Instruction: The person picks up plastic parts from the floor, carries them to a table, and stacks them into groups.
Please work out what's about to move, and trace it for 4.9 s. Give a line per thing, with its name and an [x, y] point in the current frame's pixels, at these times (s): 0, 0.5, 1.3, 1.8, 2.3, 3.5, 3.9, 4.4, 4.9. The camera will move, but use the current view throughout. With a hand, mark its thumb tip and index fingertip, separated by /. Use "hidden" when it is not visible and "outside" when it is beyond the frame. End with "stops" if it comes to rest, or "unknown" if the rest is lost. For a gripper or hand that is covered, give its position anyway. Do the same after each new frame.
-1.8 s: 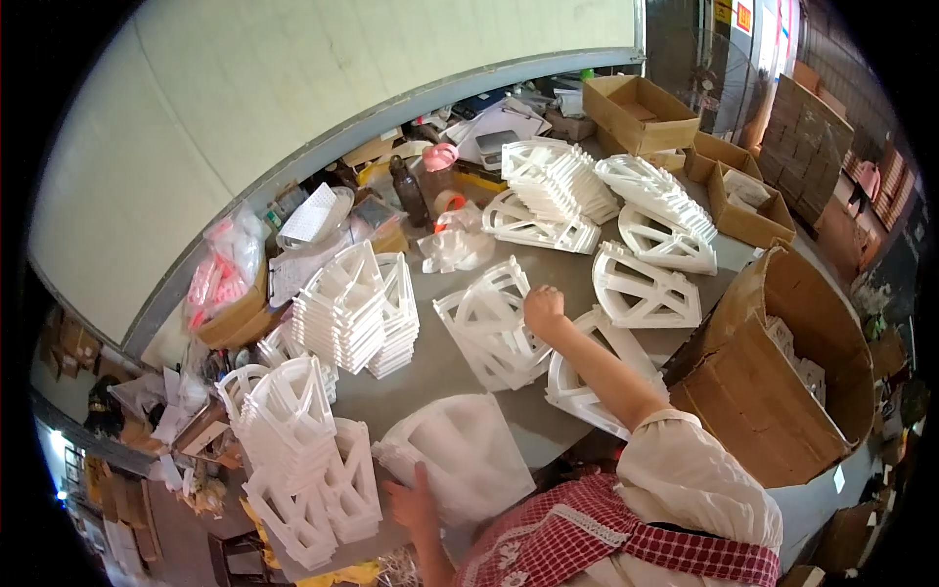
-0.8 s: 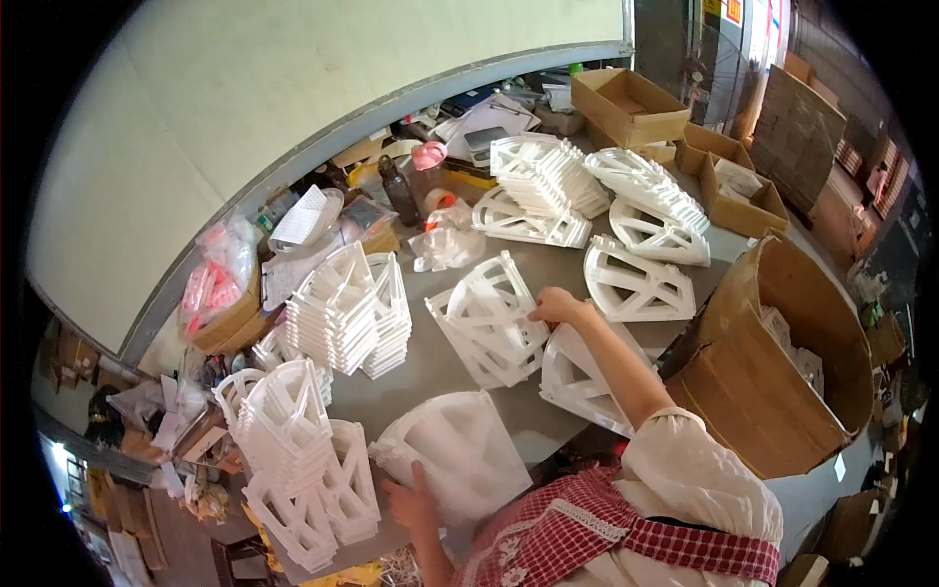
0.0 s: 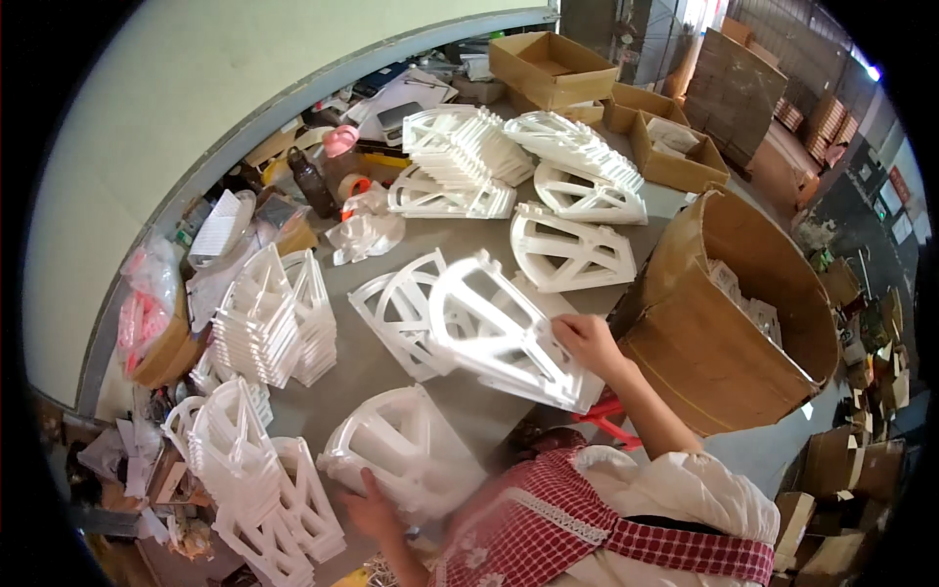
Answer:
white fan-shaped plastic part: [506, 330] [526, 344] hidden hidden hidden hidden hidden hidden hidden
white fan-shaped plastic part: [402, 314] [402, 314] [371, 294] [379, 314] [380, 320] hidden hidden hidden hidden
white fan-shaped plastic part: hidden hidden [390, 333] hidden hidden [406, 307] [430, 277] [521, 345] hidden
left hand: [367, 471]/[346, 492] [367, 473]/[346, 492] [374, 469]/[346, 490] [375, 467]/[353, 490] [376, 466]/[350, 487] [375, 462]/[335, 484] [369, 470]/[334, 487] [362, 470]/[337, 488] [368, 492]/[353, 499]
right hand: [554, 327]/[560, 337] [578, 346]/[581, 332] [397, 244]/[399, 251] [385, 337]/[388, 319] [383, 334]/[383, 312] [387, 333]/[391, 327] [481, 259]/[485, 261] [562, 336]/[549, 324] [494, 437]/[492, 427]

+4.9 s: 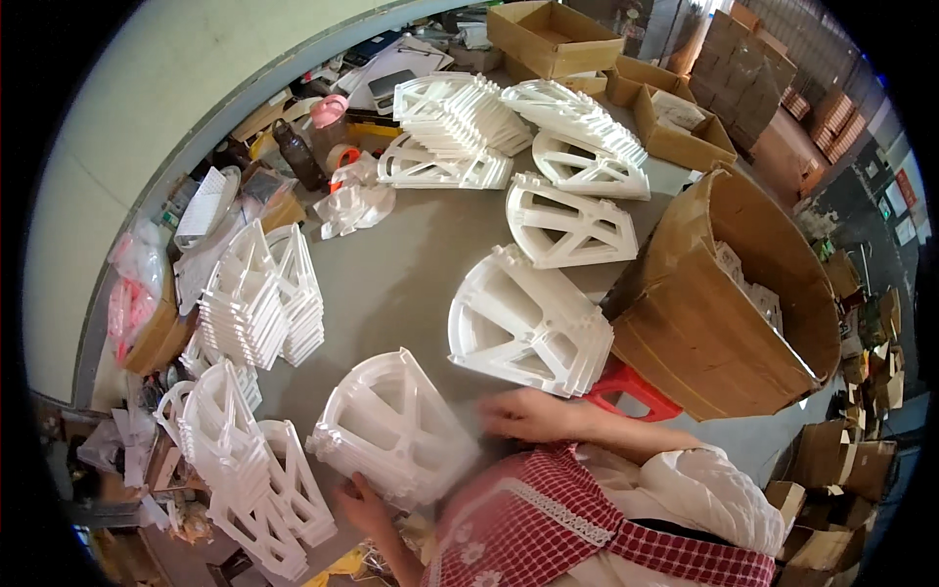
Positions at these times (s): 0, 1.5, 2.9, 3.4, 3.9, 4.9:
stack of white fan-shaped plastic parts: [393, 429] [396, 423] [207, 356] [204, 345] stops
stack of white fan-shaped plastic parts: [528, 323] [528, 323] [528, 323] [528, 323] [528, 322] [479, 341]
left hand: [358, 475]/[344, 482] [425, 496]/[408, 468] [221, 408]/[227, 397] [180, 441]/[188, 434] [378, 404]/[376, 387] [399, 369]/[409, 360]
right hand: [485, 422]/[483, 410] [465, 427]/[451, 407] [220, 335]/[221, 337] [255, 323]/[258, 317] [592, 325]/[611, 310] [537, 359]/[568, 292]

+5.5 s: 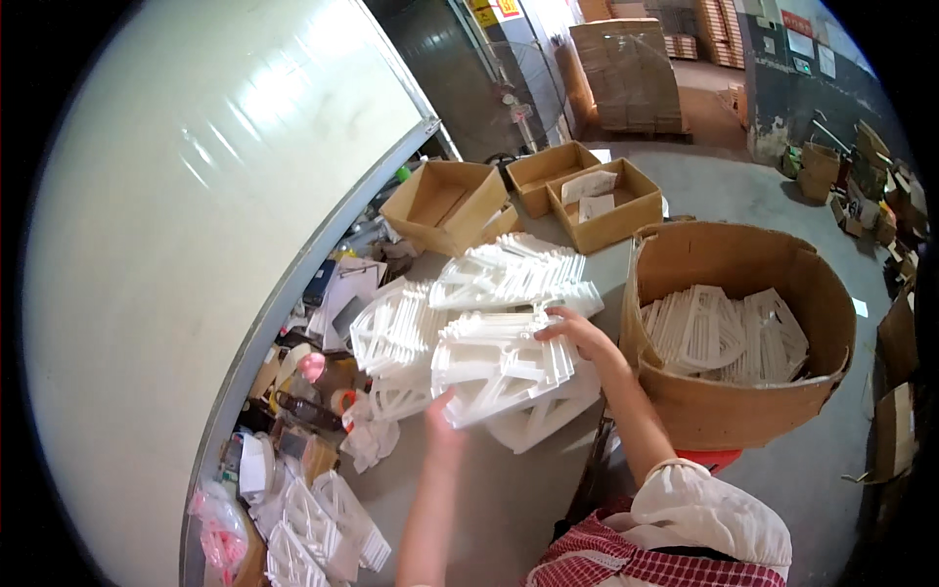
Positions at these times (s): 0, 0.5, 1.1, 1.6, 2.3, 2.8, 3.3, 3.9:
left hand: [449, 388]/[456, 377] [452, 396]/[467, 388] outside outside outside outside outside outside
right hand: [541, 337]/[546, 315] [563, 312]/[567, 294] outside outside outside outside outside outside

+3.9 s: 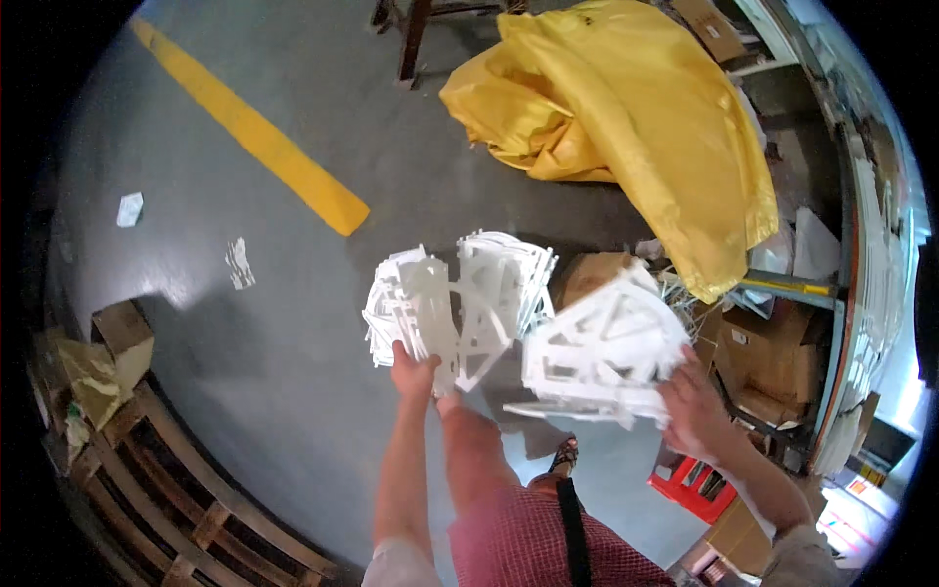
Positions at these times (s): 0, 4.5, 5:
bunch of white plastic parts: [605, 352] [830, 432] [863, 454]
right hand: [667, 425]/[656, 392] [825, 458]/[822, 447] [854, 475]/[858, 474]

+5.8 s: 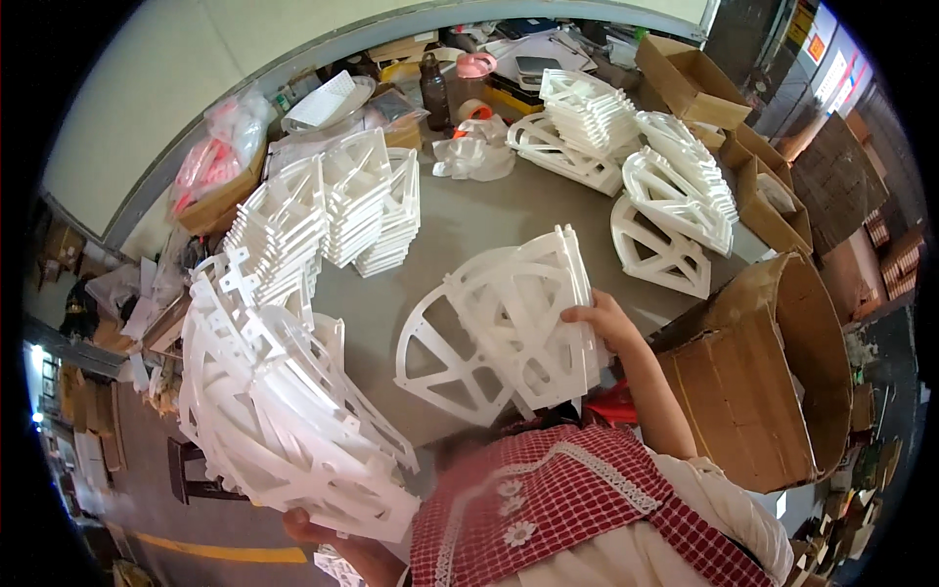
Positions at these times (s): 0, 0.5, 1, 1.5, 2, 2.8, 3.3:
large bunch of white plastic parts: [291, 411] [291, 404] [298, 402] [285, 410] [355, 348] [579, 303] [595, 254]
left hand: [297, 507]/[284, 450] [296, 497]/[285, 442] [297, 502]/[280, 449] [293, 511]/[278, 455] [355, 455]/[341, 400] [504, 312]/[488, 280] [556, 322]/[514, 253]
right hand: [570, 310]/[570, 304] [585, 320]/[599, 302] [417, 383]/[410, 343] [536, 290]/[537, 265] [536, 318]/[510, 267] [632, 303]/[580, 280] [629, 272]/[577, 259]

